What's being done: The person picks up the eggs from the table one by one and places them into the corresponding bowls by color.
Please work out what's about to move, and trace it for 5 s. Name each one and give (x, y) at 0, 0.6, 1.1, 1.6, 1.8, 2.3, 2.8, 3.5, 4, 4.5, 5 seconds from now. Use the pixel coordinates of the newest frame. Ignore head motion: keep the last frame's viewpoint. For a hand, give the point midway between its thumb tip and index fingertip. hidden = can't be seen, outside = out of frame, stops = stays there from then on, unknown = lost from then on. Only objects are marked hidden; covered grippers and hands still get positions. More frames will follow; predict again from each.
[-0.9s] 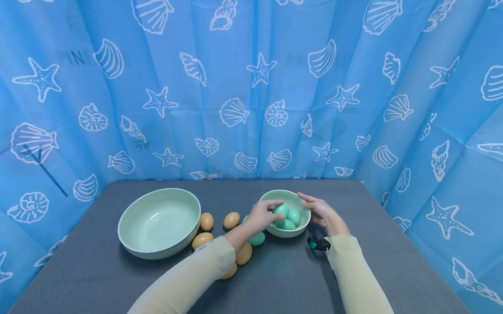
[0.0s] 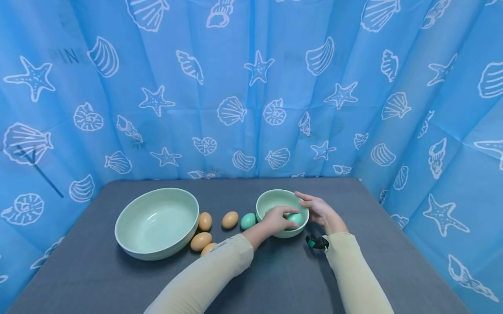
left hand: (305, 218) (307, 218) (306, 218) (301, 214) (291, 209) (266, 208) (257, 213) (255, 217) (254, 223) stops

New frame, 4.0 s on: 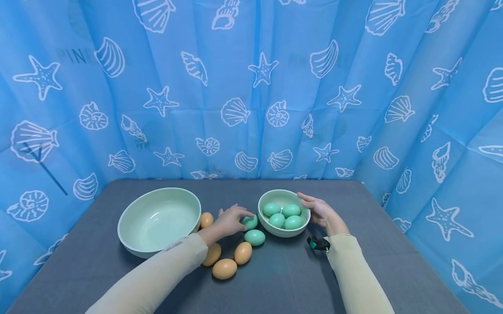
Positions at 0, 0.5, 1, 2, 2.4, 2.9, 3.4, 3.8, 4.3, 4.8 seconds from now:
green egg: (250, 222) (251, 222) (251, 222) (244, 206) (251, 201) (264, 203) (277, 212) (280, 215) (284, 219) (284, 225)
left hand: (255, 224) (256, 225) (258, 227) (252, 208) (259, 202) (272, 204) (287, 214) (289, 217) (293, 221) (294, 225)

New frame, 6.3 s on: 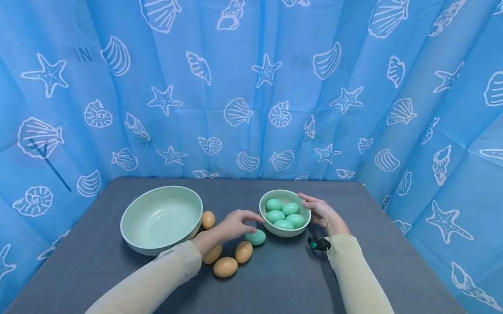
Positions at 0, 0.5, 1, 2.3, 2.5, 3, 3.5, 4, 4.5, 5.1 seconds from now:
green egg: (255, 236) (255, 236) (256, 237) (253, 233) (251, 232) (249, 227) (251, 221) (255, 216) (267, 213) (279, 213)
left hand: (266, 226) (262, 236) (264, 240) (263, 234) (262, 233) (258, 227) (259, 221) (264, 214) (275, 212) (288, 214)

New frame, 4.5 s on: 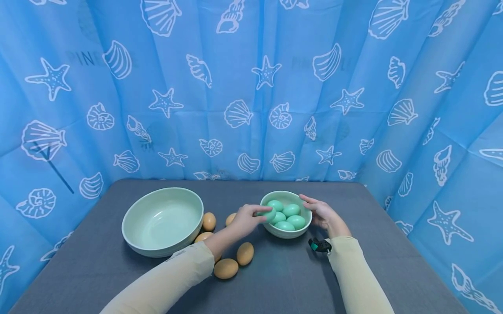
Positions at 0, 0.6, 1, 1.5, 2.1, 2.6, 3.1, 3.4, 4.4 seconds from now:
green egg: (267, 214) (279, 214) (280, 215) (282, 216) (274, 215) stops
left hand: (275, 214) (288, 215) (290, 217) (291, 218) (278, 211) (255, 209) (208, 198) (171, 189) (144, 194)
right hand: (307, 199) (306, 199) (306, 199) (306, 200) (306, 199) (315, 192) (317, 184) (302, 194) (260, 238)

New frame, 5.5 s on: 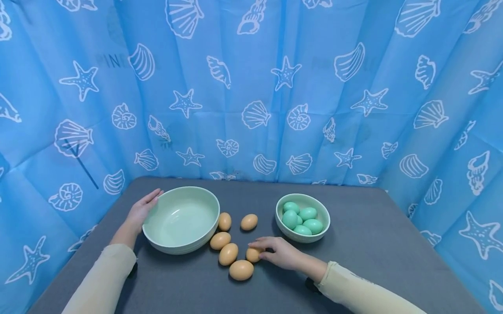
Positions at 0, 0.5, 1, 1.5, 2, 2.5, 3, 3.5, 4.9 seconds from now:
brown egg: (255, 254) (252, 251) (253, 246) (247, 236) (236, 222) (224, 216) (208, 212) (192, 213) (183, 229)
right hand: (257, 251) (254, 251) (253, 246) (247, 236) (237, 222) (226, 217) (210, 212) (193, 213) (184, 228)

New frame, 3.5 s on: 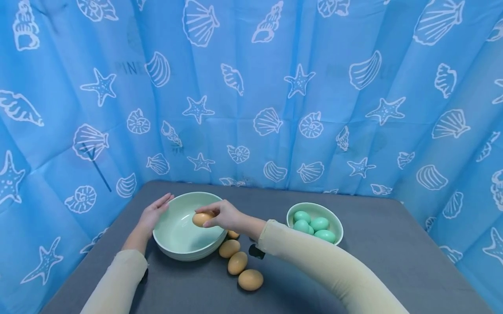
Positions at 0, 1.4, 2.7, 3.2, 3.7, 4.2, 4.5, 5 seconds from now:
brown egg: (203, 219) (194, 234) (203, 239) stops
right hand: (204, 219) (194, 233) (210, 217) (237, 215) (257, 223) (259, 227) (258, 228) (256, 230)

